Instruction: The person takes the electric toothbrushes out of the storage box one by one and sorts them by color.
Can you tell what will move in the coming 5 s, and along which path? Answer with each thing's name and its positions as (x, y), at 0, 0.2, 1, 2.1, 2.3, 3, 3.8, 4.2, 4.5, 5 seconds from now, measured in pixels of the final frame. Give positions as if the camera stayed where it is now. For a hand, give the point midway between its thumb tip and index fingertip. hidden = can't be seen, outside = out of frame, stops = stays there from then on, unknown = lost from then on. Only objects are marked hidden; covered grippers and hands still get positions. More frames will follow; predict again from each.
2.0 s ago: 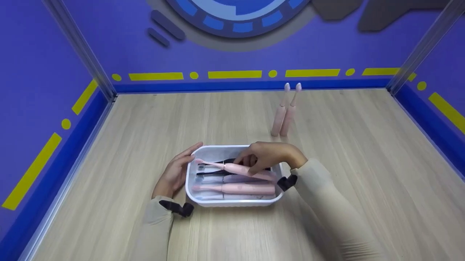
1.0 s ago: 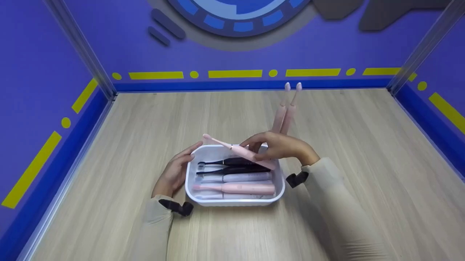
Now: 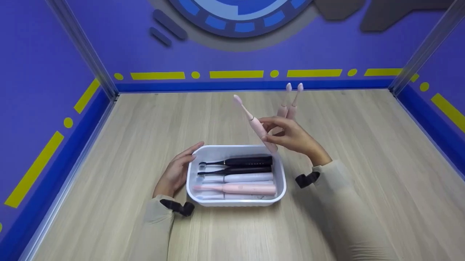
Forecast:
pink electric toothbrush: (257, 127) (262, 122) (280, 114) (302, 109) (305, 109) (307, 111) (305, 111) stops
right hand: (263, 134) (268, 130) (284, 122) (304, 117) stops

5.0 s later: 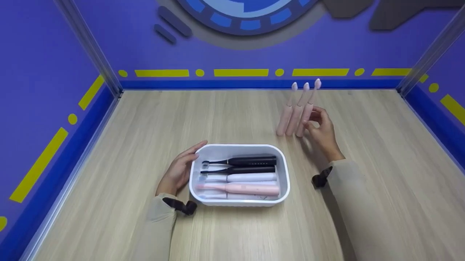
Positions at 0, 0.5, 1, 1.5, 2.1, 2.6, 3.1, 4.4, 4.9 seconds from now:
right hand: (309, 118) (307, 117) (307, 119) (307, 119) (310, 118) (314, 118) (314, 118) (295, 121) (280, 127)

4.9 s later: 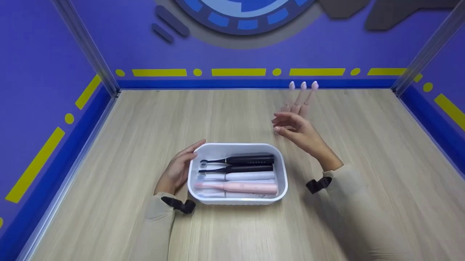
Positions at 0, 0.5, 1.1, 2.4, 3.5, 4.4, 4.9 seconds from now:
right hand: (277, 126) (263, 139) (251, 157) (241, 184) (244, 190) (245, 190) (247, 187)

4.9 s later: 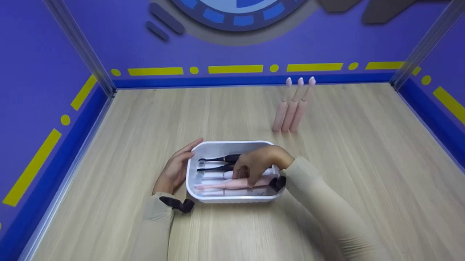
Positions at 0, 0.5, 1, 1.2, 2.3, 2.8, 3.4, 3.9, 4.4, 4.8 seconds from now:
pink electric toothbrush: (236, 183) (238, 176) (237, 170) (238, 169) (242, 149) (249, 141) (260, 126) (276, 118) (288, 113) (296, 112)
right hand: (246, 185) (247, 180) (245, 175) (245, 173) (248, 154) (253, 146) (264, 133) (279, 126) (290, 120) (298, 119)

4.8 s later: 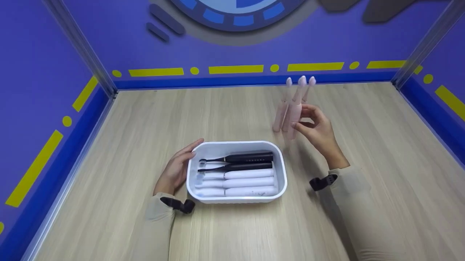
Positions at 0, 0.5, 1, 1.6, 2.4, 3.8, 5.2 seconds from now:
pink electric toothbrush: (296, 112) (306, 110) (311, 109) stops
right hand: (298, 119) (308, 117) (311, 117) (313, 116) stops

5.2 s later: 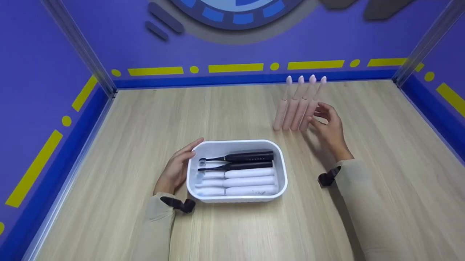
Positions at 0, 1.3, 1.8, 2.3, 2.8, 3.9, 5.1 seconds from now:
right hand: (315, 114) (318, 112) (309, 113) (288, 120) (270, 129) (249, 152) (248, 162)

